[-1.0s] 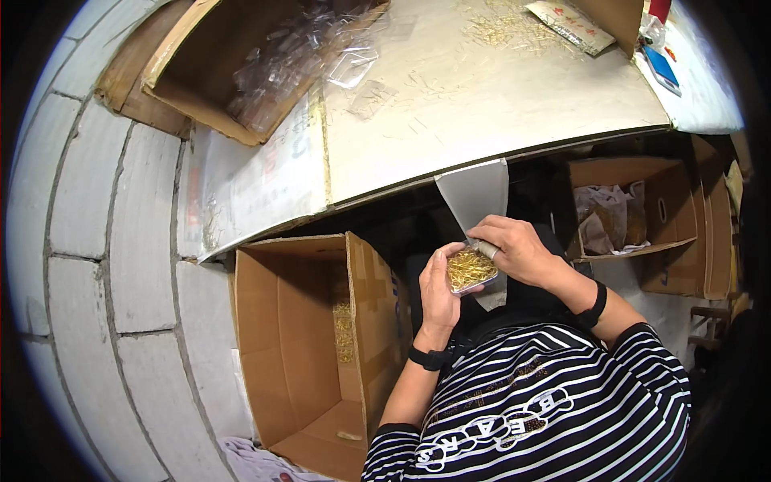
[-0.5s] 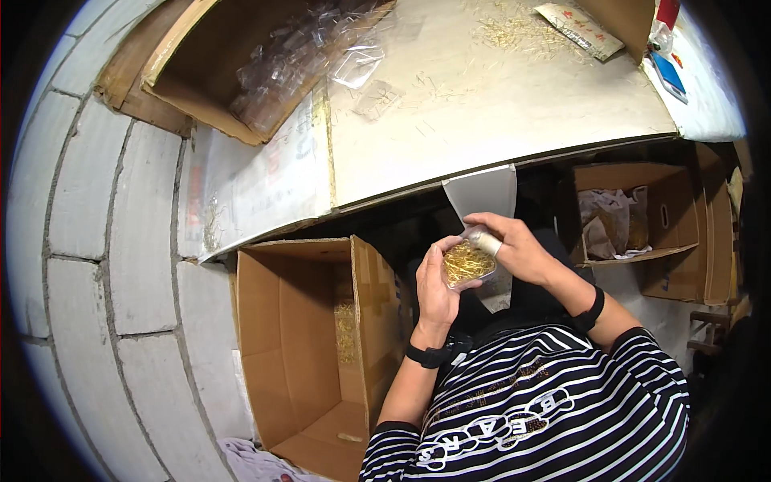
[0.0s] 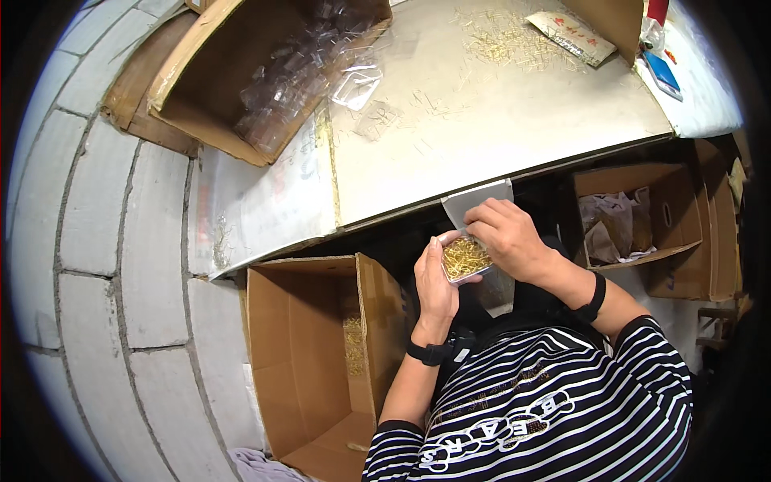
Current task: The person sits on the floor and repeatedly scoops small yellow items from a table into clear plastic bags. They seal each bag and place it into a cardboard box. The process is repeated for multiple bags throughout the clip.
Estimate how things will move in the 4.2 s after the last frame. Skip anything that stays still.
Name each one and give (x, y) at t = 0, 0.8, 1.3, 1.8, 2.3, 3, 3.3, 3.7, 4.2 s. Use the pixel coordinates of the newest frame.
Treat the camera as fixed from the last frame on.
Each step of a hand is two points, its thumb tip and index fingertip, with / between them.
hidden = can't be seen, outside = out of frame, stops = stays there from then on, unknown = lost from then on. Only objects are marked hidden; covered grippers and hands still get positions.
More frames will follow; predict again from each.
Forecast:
clear plastic pack of gold pins: (465, 257) (370, 167) (385, 227) (409, 250) (384, 252) (314, 350) (405, 372) (434, 365) (427, 362)
left hand: (431, 239)/(460, 233) (331, 180)/(331, 185) (353, 218)/(373, 207) (388, 233)/(407, 222) (355, 243)/(376, 229) (300, 355)/(305, 349) (395, 379)/(394, 375) (420, 368)/(424, 367) (413, 358)/(412, 355)
right hand: (478, 241)/(476, 231) (376, 145)/(369, 142) (396, 194)/(391, 186) (422, 259)/(404, 233) (424, 274)/(393, 232) (503, 210)/(470, 184) (487, 217)/(452, 195) (467, 231)/(429, 213) (482, 250)/(443, 231)

